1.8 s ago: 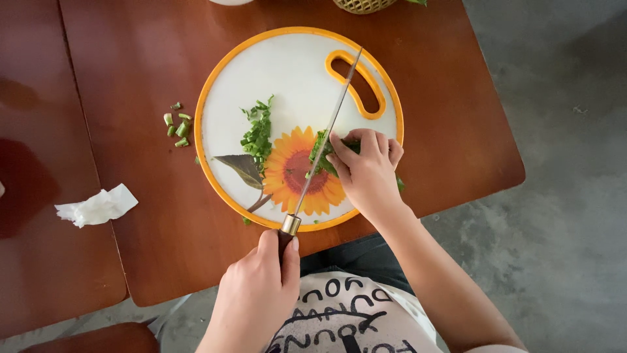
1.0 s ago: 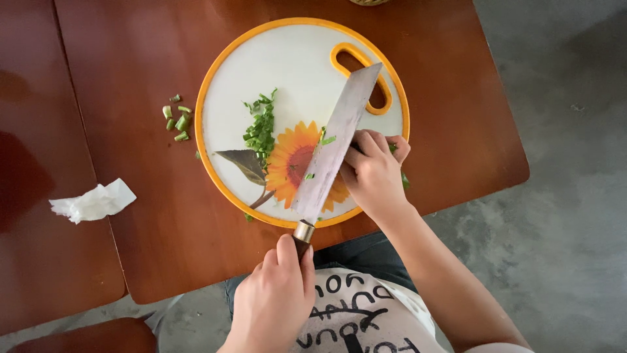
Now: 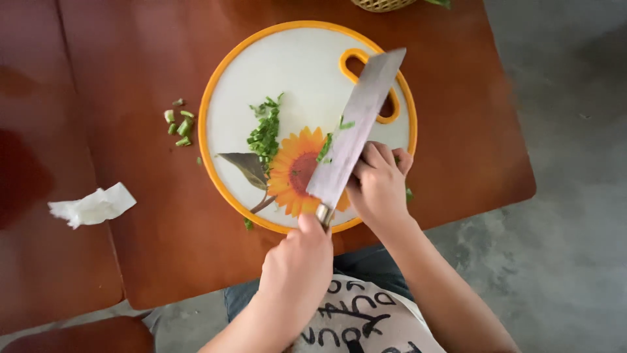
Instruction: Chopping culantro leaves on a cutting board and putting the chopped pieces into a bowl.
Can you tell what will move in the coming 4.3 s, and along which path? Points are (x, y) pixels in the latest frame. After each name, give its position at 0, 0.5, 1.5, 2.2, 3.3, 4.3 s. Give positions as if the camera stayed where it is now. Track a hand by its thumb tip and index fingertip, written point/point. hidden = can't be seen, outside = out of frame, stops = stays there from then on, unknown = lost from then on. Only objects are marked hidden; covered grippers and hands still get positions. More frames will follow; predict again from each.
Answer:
cleaver with wooden handle: (351, 142) (314, 180) (336, 157) (296, 146) (342, 152) (342, 154)
bunch of culantro leaves: (364, 159) (349, 160) (353, 161) (351, 160) (356, 168) (358, 167)
left hand: (325, 231)/(307, 241) (283, 271)/(263, 276) (310, 246)/(291, 255) (283, 239)/(264, 250) (320, 234)/(301, 238) (313, 238)/(293, 247)

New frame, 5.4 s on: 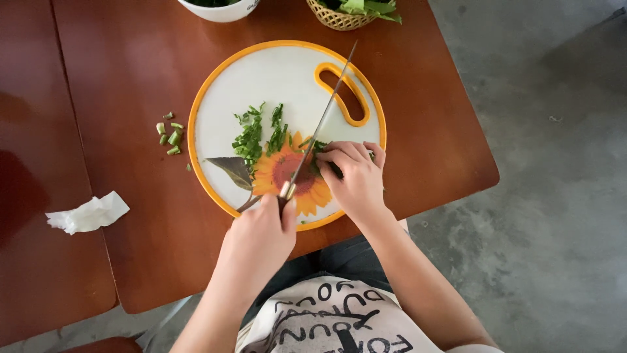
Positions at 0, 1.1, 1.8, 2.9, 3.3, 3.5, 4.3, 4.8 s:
cleaver with wooden handle: (312, 137) (318, 154) (296, 153) (329, 141) (334, 142) (329, 133) (313, 166) (328, 138)
bunch of culantro leaves: (331, 163) (333, 167) (332, 166) (337, 170) (337, 180) (337, 175) (334, 170) (336, 176)
left hand: (289, 207)/(271, 221) (300, 231)/(281, 237) (278, 226)/(259, 237) (310, 220)/(291, 231) (312, 218)/(294, 231) (300, 209)/(278, 217) (292, 245)/(274, 259) (310, 213)/(295, 227)
right hand: (322, 162)/(321, 159) (324, 165)/(323, 160) (323, 162)/(322, 159) (324, 170)/(327, 163) (326, 175)/(326, 163) (325, 170)/(325, 162) (326, 168)/(322, 162) (329, 173)/(325, 165)

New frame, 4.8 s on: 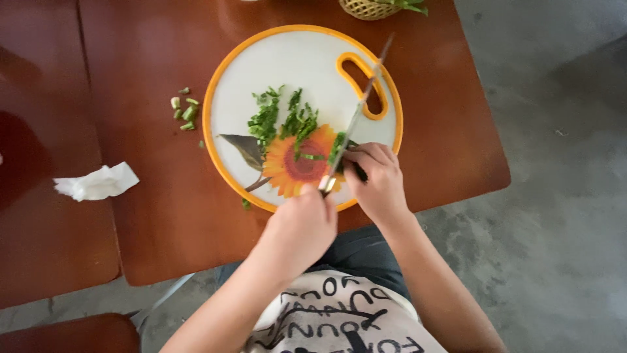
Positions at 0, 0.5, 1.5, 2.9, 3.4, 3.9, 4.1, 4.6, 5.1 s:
cleaver with wooden handle: (351, 127) (349, 125) (170, 102) (181, 103) (185, 101) (214, 98) (281, 90) (306, 86) (307, 87)
bunch of culantro leaves: (355, 167) (354, 162) (337, 159) (354, 166) (336, 158) (333, 165) (332, 166) (342, 182) (341, 176)
left hand: (328, 201)/(311, 213) (323, 192)/(305, 206) (182, 208)/(204, 216) (190, 209)/(211, 218) (194, 208)/(213, 217) (253, 222)/(271, 229) (298, 196)/(308, 188) (313, 186)/(323, 175) (315, 186)/(322, 176)
right hand: (347, 163)/(345, 155) (349, 162)/(345, 152) (314, 147)/(311, 121) (351, 156)/(365, 144) (336, 166)/(334, 155) (330, 186)/(326, 178) (336, 199)/(331, 188) (357, 162)/(365, 142) (342, 170)/(357, 157)

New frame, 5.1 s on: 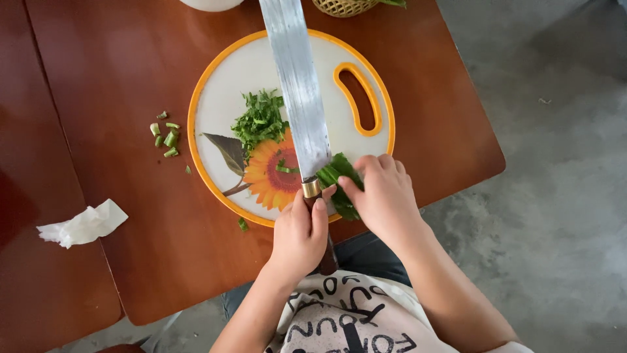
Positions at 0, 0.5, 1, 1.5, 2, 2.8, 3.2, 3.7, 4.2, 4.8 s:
cleaver with wooden handle: (301, 103) (301, 102) (252, 105) (205, 122) (303, 171) (317, 178) (297, 134) (316, 151) (308, 105) (309, 156)
bunch of culantro leaves: (344, 186) (344, 190) (331, 181) (341, 172) (339, 167) (341, 162) (335, 168) (335, 167) (331, 168) (329, 170)
left hand: (321, 202)/(326, 190) (323, 203)/(329, 190) (310, 199)/(310, 190) (276, 231)/(274, 215) (304, 281)/(291, 252) (321, 264)/(307, 258) (304, 198)/(294, 205) (319, 236)/(311, 235) (306, 170)/(295, 178) (306, 239)/(302, 240)
right hand: (344, 181)/(358, 165) (344, 177)/(352, 153) (340, 211)/(334, 180) (346, 191)/(327, 172) (330, 179)/(322, 169) (332, 180)/(322, 163) (327, 178)/(324, 171) (328, 176)/(327, 171) (327, 179)/(323, 170) (325, 180)/(322, 173)

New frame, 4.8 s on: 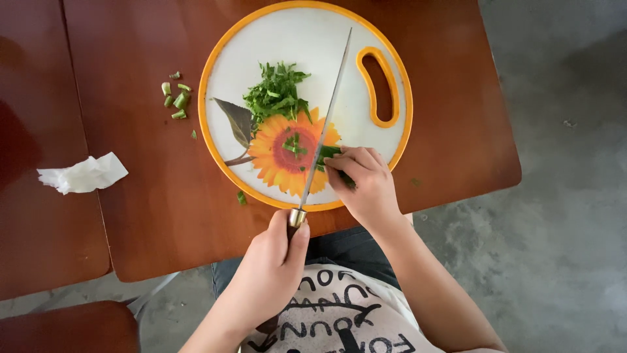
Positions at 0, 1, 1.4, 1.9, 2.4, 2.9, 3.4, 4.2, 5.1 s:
cleaver with wooden handle: (319, 144) (301, 155) (289, 142) (317, 154) (335, 142) (311, 137) (334, 155) (341, 103) (341, 150)
bunch of culantro leaves: (337, 161) (340, 182) (330, 175) (333, 161) (345, 177) (344, 175) (351, 178) stops
left hand: (305, 228)/(300, 228) (289, 234)/(289, 229) (280, 231)/(287, 233) (305, 245)/(299, 236) (324, 223)/(307, 223) (301, 224)/(292, 228) (324, 240)/(309, 241) (330, 175)/(315, 180) (328, 240)/(313, 240)
right hand: (331, 170)/(330, 163) (339, 187)/(345, 181) (335, 192)/(334, 184) (336, 172)/(333, 162) (337, 176)/(333, 165) (338, 174)/(335, 167) (341, 174)/(336, 166) stops

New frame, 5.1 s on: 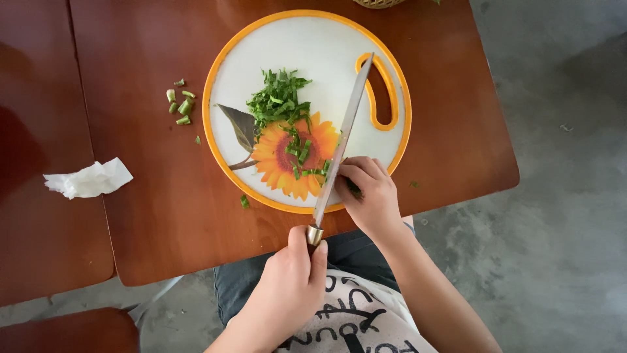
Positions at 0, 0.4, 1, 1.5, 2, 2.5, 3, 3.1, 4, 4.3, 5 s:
cleaver with wooden handle: (338, 159) (344, 155) (334, 150) (348, 127) (332, 156) (345, 144) (343, 149) (344, 152) (344, 156) (353, 126) (340, 156)
left hand: (325, 247)/(310, 247) (337, 246)/(316, 248) (321, 234)/(312, 229) (336, 202)/(317, 206) (314, 232)/(304, 227) (331, 225)/(315, 224) (326, 228)/(313, 228) (328, 231)/(314, 230) (327, 234)/(313, 233) (338, 202)/(321, 208) (324, 232)/(311, 237)

